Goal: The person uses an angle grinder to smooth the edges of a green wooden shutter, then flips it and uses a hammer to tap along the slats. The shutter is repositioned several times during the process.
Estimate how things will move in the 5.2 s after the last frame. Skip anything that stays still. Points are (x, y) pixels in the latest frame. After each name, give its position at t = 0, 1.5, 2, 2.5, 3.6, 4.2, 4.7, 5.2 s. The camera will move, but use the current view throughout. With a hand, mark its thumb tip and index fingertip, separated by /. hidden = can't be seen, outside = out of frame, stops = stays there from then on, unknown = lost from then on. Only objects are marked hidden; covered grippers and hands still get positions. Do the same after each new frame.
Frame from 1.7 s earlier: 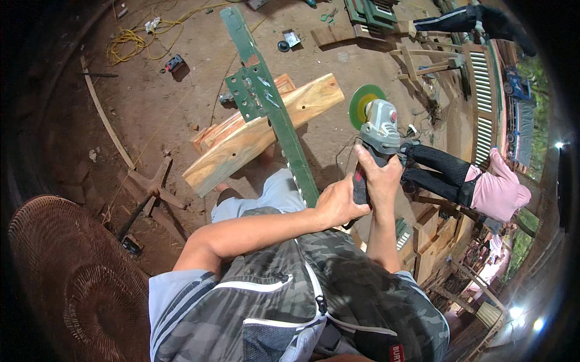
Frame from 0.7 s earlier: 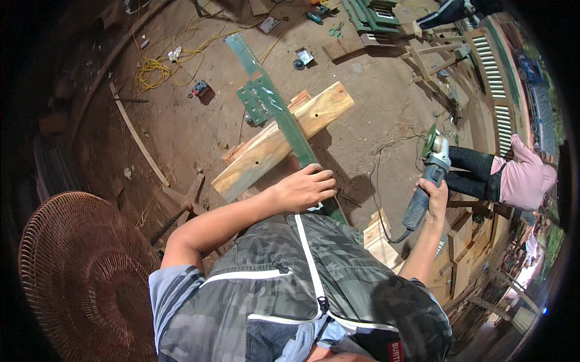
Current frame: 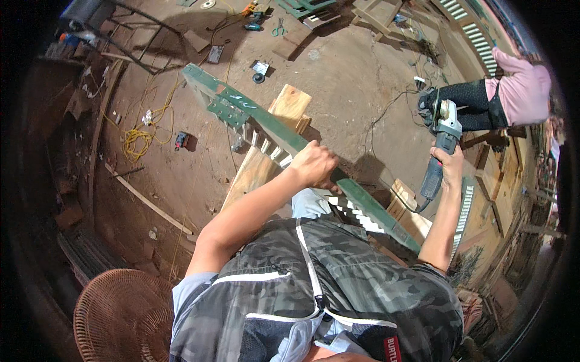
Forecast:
angle grinder with green disc: (444, 147) (434, 274) (411, 310) (432, 275) (469, 276) (491, 256) (496, 250) (535, 228)
green shutter with white slats: (332, 174) (351, 181) (389, 210) stops
left hand: (330, 191)/(325, 169) (295, 198)/(304, 171) (382, 283)/(387, 269) (407, 274)/(406, 268) (460, 268)/(459, 264) (482, 252)/(481, 249) (486, 232)/(483, 229) (520, 211)/(517, 209)
right hand: (433, 152)/(437, 144) (436, 273)/(437, 261) (407, 301)/(407, 290) (389, 292)/(389, 286) (395, 340)/(394, 339) (441, 287)/(439, 286) (464, 247)/(463, 248) (489, 150)/(488, 146)

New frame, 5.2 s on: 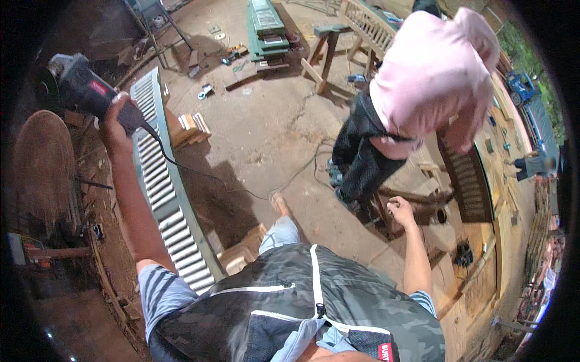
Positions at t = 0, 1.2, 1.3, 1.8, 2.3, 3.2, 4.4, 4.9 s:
angle grinder with green disc: (92, 91) (222, 43) (227, 51) (233, 58) (229, 61) stops
left hand: (117, 98)/(118, 97) (222, 60)/(219, 62) (224, 69)/(221, 71) (231, 72)/(228, 72) (236, 79)/(235, 82) (173, 152)/(190, 156) (170, 91)/(164, 96) (153, 90)/(151, 91)
right hand: (385, 206)/(387, 202) (279, 84)/(278, 88) (268, 97)/(270, 102) (249, 110)/(252, 114) (279, 75)/(282, 77) (208, 58)/(213, 61) (224, 62)/(227, 63) (227, 60)/(231, 62)

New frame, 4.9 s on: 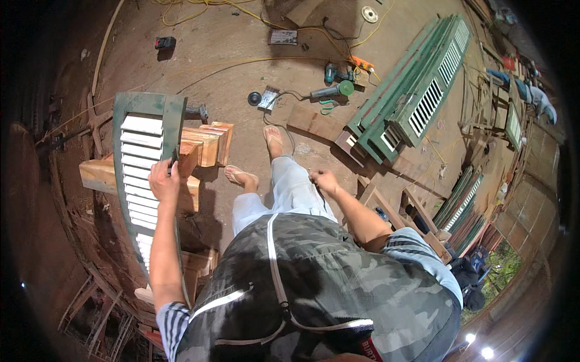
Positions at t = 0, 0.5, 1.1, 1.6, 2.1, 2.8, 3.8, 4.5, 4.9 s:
green shutter with white slats: (143, 188) (158, 216) stops
claw hammer: hidden hidden hidden hidden hidden (193, 208) (213, 225) (255, 250) (236, 170)
flat metal file: hidden hidden hidden hidden hidden (199, 214) hidden (237, 266) (179, 241)
left hand: (176, 165)/(171, 160) (180, 201)/(180, 203) (251, 212)/(253, 214) (280, 221)/(286, 210) (264, 229)/(259, 234) (255, 243)/(259, 241) (260, 243)/(259, 241) (249, 261)/(233, 257) (185, 245)/(186, 245)
right hand: (312, 174)/(313, 177) (325, 163)/(325, 167) (295, 103)/(295, 103) (235, 137)/(234, 133) (224, 215)/(227, 209) (188, 213)/(182, 207) (218, 220)/(214, 217) (253, 267)/(244, 267) (243, 158)/(242, 172)

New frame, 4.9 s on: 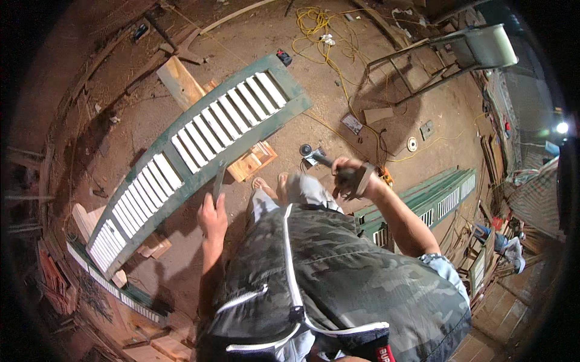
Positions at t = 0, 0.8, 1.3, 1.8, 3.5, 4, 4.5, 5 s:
claw hammer: (333, 167) (356, 68) (341, 38) (297, 48) (282, 51) (273, 29) outside (297, 40)
flat metal file: (217, 188) (317, 125) (285, 62) (286, 91) (270, 97) (270, 106) (275, 111) (274, 112)
left hand: (224, 195)/(216, 198) (322, 123)/(310, 116) (288, 62)/(287, 67) (279, 94)/(283, 89) (267, 87)/(264, 91) (264, 91)/(260, 95) (270, 94)/(263, 94) (271, 96)/(270, 101)
right hand: (347, 162)/(334, 171) (348, 69)/(350, 70) (337, 48)/(339, 48) (291, 53)/(288, 56) (274, 42)/(285, 46) (267, 29)/(278, 32) outside/(263, 1) (274, 19)/(276, 29)

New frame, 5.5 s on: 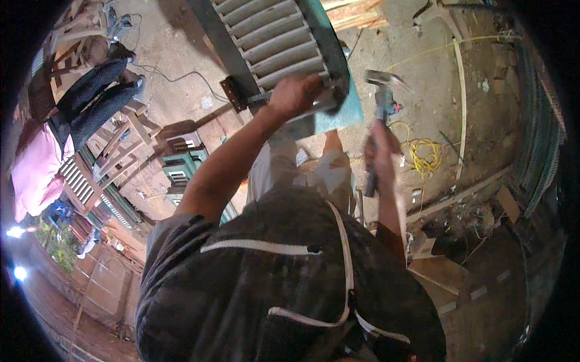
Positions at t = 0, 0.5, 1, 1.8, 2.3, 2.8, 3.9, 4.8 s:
green shutter with white slats: (272, 43) (272, 43) (272, 43) (272, 43) (272, 43) (272, 43) (272, 43) (225, 22)
claw hammer: (379, 127) (367, 133) (419, 138) (471, 171) (441, 175) (334, 143) (429, 92) (381, 88)
flat metal file: (295, 91) (291, 93) (284, 98) (278, 101) (270, 103) (264, 106) (288, 145) (294, 144)
left hand: (321, 95)/(319, 90) (319, 91)/(315, 85) (309, 99)/(308, 93) (303, 100)/(297, 95) (296, 99)/(295, 91) (288, 107)/(289, 101) (295, 131)/(291, 119) (295, 129)/(294, 111)
right hand: (389, 130)/(381, 143) (427, 136)/(413, 146) (416, 136)/(408, 151) (467, 163)/(449, 160) (451, 160)/(432, 157) (363, 145)/(361, 160) (415, 82)/(416, 85) (372, 81)/(374, 83)

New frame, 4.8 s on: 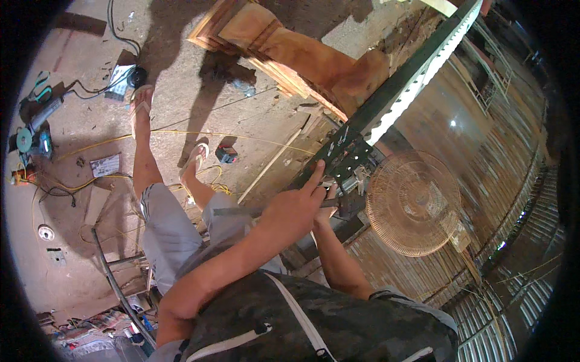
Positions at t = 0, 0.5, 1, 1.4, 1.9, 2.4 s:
green shutter with white slats: (399, 91) (407, 93) (385, 117) (366, 146) stops
claw hammer: (335, 193) (330, 187) (323, 193) (320, 183) (322, 226) (342, 235)
flat metal file: (267, 211) (280, 184) (265, 175) (337, 204) (323, 168) (324, 171)
left hand: (307, 207)/(316, 190) (320, 178)/(326, 139) (307, 179)/(317, 151) (343, 227)/(352, 219) (322, 176)/(327, 171) (323, 177)/(327, 171)
right hand: (333, 185)/(321, 179) (335, 185)/(320, 192) (323, 184)/(313, 184) (314, 190)/(306, 187) (326, 225)/(317, 222) (347, 235)/(337, 229)

